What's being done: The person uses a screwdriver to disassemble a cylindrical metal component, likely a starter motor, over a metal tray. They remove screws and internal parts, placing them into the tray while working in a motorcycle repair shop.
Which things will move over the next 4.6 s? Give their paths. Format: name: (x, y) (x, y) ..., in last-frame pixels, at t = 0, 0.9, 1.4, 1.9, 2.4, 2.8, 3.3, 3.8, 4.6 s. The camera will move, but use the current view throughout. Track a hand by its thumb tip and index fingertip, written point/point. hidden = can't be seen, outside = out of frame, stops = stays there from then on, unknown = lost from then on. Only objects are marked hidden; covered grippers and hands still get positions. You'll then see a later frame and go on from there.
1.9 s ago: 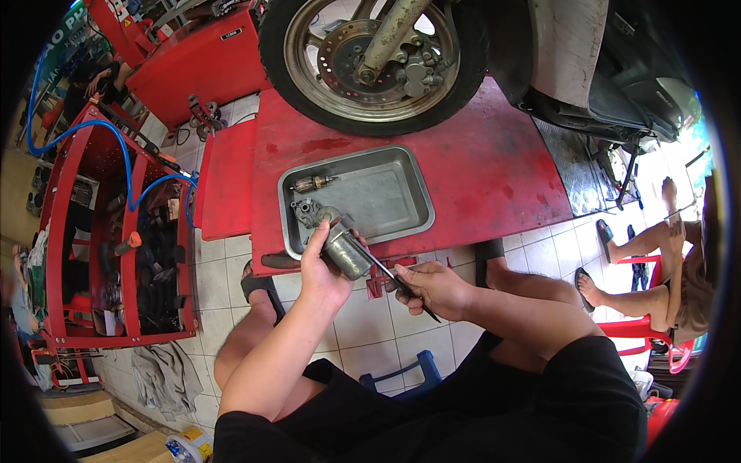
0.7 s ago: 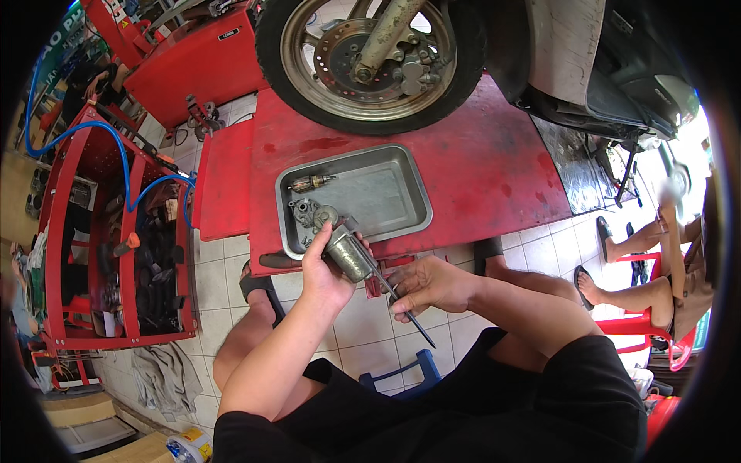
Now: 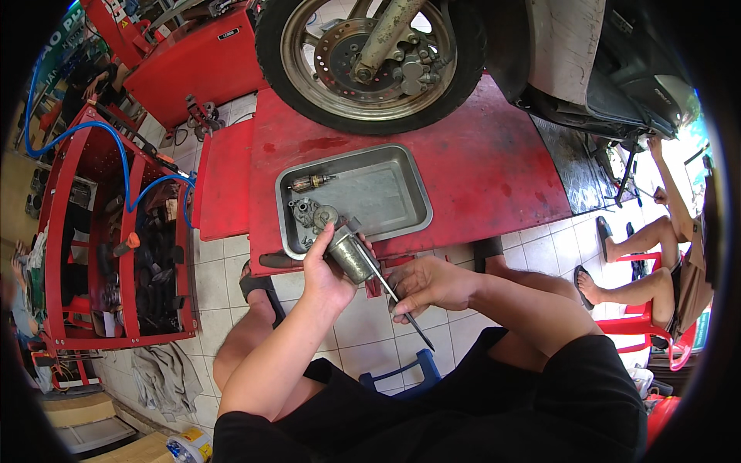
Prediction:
cylindrical metal starter motor: (348, 253) (352, 256) (352, 256) (353, 256) (352, 255) (353, 256) (358, 237) (382, 223) (390, 212)
long dark screwdriver: (396, 300) (397, 303) (407, 306) (407, 305) (404, 303) (396, 302) (399, 284) (412, 270) (421, 265)
left hand: (326, 223)/(349, 225) (333, 224)/(357, 231) (333, 224)/(357, 231) (333, 224)/(357, 232) (332, 225)/(357, 232) (333, 224)/(358, 232) (344, 204)/(362, 214) (380, 186)/(387, 198) (393, 179)/(390, 191)
right hand: (398, 307)/(384, 297) (405, 319)/(383, 304) (406, 320)/(385, 308) (405, 322)/(388, 304) (398, 309)/(387, 299) (400, 310)/(382, 301) (400, 290)/(383, 281) (403, 264)/(400, 265) (414, 262)/(415, 264)

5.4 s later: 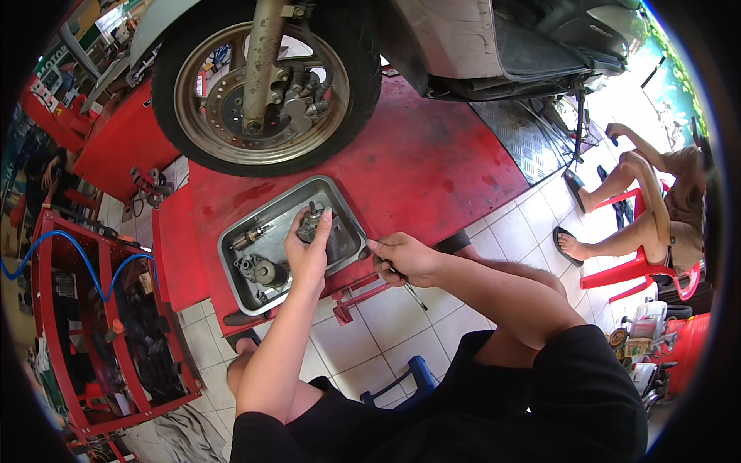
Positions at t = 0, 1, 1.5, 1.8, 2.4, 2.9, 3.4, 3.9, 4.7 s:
cylindrical metal starter motor: (310, 226) (317, 225) (330, 244) (334, 244) (333, 245) (333, 245) (333, 245) (340, 250) (333, 251)
long dark screwdriver: (396, 274) (397, 280) (385, 272) (385, 273) (380, 273) (380, 273) (380, 273) (380, 288) (372, 290)
left hand: (326, 211)/(315, 207) (334, 214)/(322, 208) (311, 209)/(326, 218) (310, 210)/(331, 217) (311, 212)/(329, 217) (310, 210)/(330, 217) (310, 213)/(327, 216) (325, 215)/(335, 221) (320, 216)/(330, 220)
right hand: (367, 247)/(372, 265) (369, 250)/(367, 270) (368, 257)/(366, 275) (371, 257)/(364, 270) (370, 259)/(363, 272) (370, 261)/(363, 274) (370, 261)/(367, 276) (372, 280)/(369, 284) (367, 289)/(364, 281)

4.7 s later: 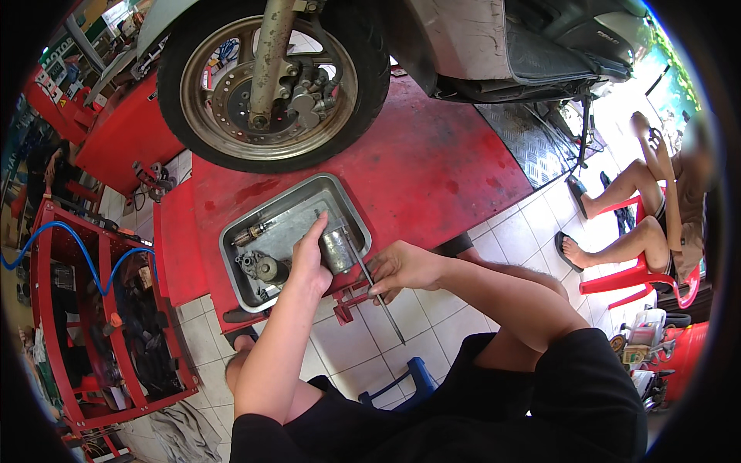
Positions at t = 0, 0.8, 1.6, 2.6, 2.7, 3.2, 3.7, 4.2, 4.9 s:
cylindrical metal starter motor: (336, 249) (333, 245) (312, 254) (292, 336) (296, 334) (276, 320) (256, 337) (250, 340) (285, 263)
long dark screwdriver: (375, 289) (377, 287) (393, 307) (405, 269) (396, 279) (383, 307) (386, 322) (390, 320) (356, 228)
left hand: (324, 214)/(334, 218) (320, 210)/(324, 215) (293, 221)/(302, 227) (268, 316)/(288, 318) (271, 311)/(291, 313) (246, 301)/(269, 300) (225, 322)/(243, 318) (218, 328)/(234, 322) (255, 241)/(276, 239)
right hand: (370, 289)/(367, 280) (375, 291)/(369, 277) (387, 303)/(377, 294) (418, 280)/(414, 271) (412, 291)/(406, 284) (399, 315)/(390, 311) (393, 324)/(386, 323) (396, 322)/(388, 321) (365, 242)/(362, 231)

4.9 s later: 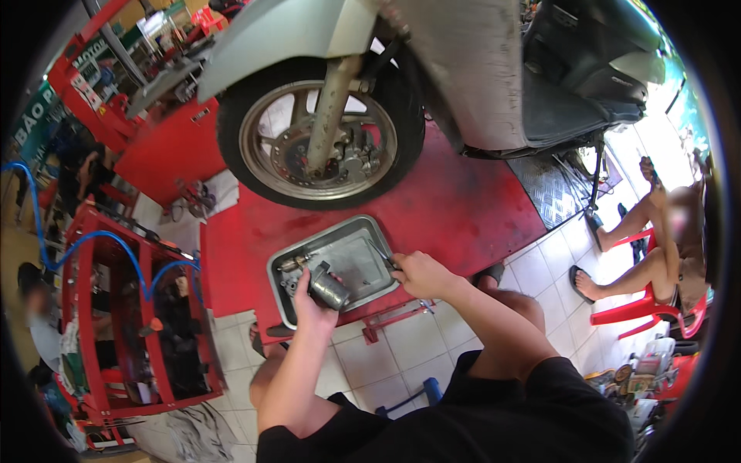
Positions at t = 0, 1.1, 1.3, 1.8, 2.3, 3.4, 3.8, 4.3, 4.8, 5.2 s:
cylindrical metal starter motor: (329, 288) (320, 302) (317, 302) (318, 302) (318, 303) (321, 306) (323, 307) (327, 307) (329, 308) (333, 286)
long dark screwdriver: (391, 263) (395, 277) (406, 272) (396, 274) (388, 285) (409, 274) (409, 273) (402, 275) (401, 271) (373, 274)
left hand: (304, 268)/(322, 267) (297, 282)/(318, 282) (296, 283)/(316, 282) (298, 283)/(319, 284) (298, 284)/(318, 284) (300, 284)/(320, 285) (303, 285)/(324, 287) (307, 285)/(327, 287) (308, 283)/(329, 287) (310, 264)/(330, 266)
right hand: (398, 275)/(396, 266) (413, 286)/(407, 284) (426, 278)/(422, 276) (415, 280)/(406, 275) (406, 287)/(396, 285) (428, 274)/(420, 274) (435, 272)/(422, 270) (419, 283)/(418, 284) (421, 281)/(419, 279) (387, 283)/(378, 276)

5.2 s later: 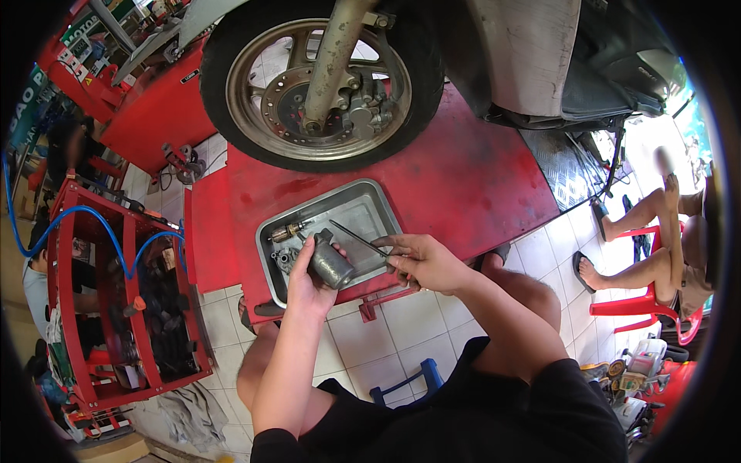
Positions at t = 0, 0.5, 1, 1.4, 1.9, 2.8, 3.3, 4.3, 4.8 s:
cylindrical metal starter motor: (329, 262) (333, 256) (319, 253) (330, 254) (335, 255) (370, 234) (372, 236) (380, 249) (372, 239)
long dark screwdriver: (375, 249) (380, 273) (360, 293) (372, 288) (372, 288) (406, 270) (408, 270) (401, 290) (393, 282)
left hand: (303, 237)/(326, 239) (306, 236)/(327, 231) (280, 233)/(325, 226) (296, 233)/(326, 230) (300, 235)/(331, 232) (338, 212)/(373, 216) (339, 212)/(375, 215) (379, 218)/(372, 217) (361, 204)/(361, 208)
right hand: (390, 260)/(380, 252) (381, 278)/(367, 271) (383, 299)/(372, 314) (383, 294)/(376, 313) (382, 295)/(375, 310) (416, 280)/(409, 293) (417, 280)/(414, 294) (399, 309)/(393, 307) (391, 302)/(390, 301)

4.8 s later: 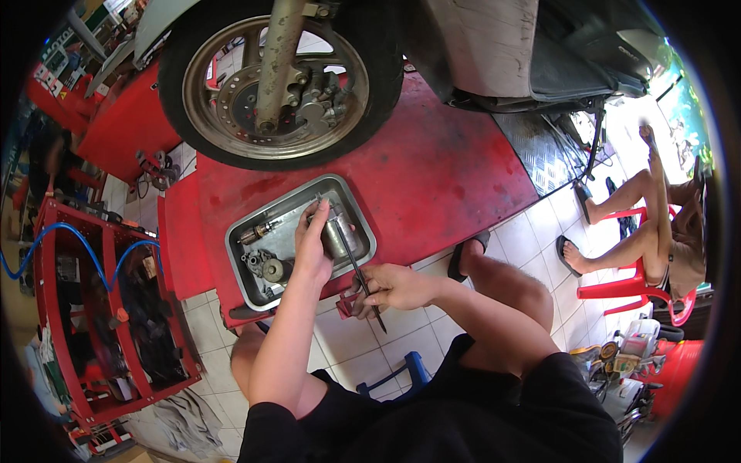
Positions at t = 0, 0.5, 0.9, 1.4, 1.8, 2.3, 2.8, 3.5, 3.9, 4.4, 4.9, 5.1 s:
right hand: (360, 299)/(360, 298) (372, 307)/(375, 285) (380, 313)/(370, 285) (371, 308)/(381, 286) (369, 298)/(375, 288) (366, 291)/(363, 284) (363, 296)/(367, 297) (368, 297)/(367, 292) (364, 294)/(355, 287) (365, 293)/(355, 282) (364, 291)/(359, 279) (363, 294)/(361, 279)

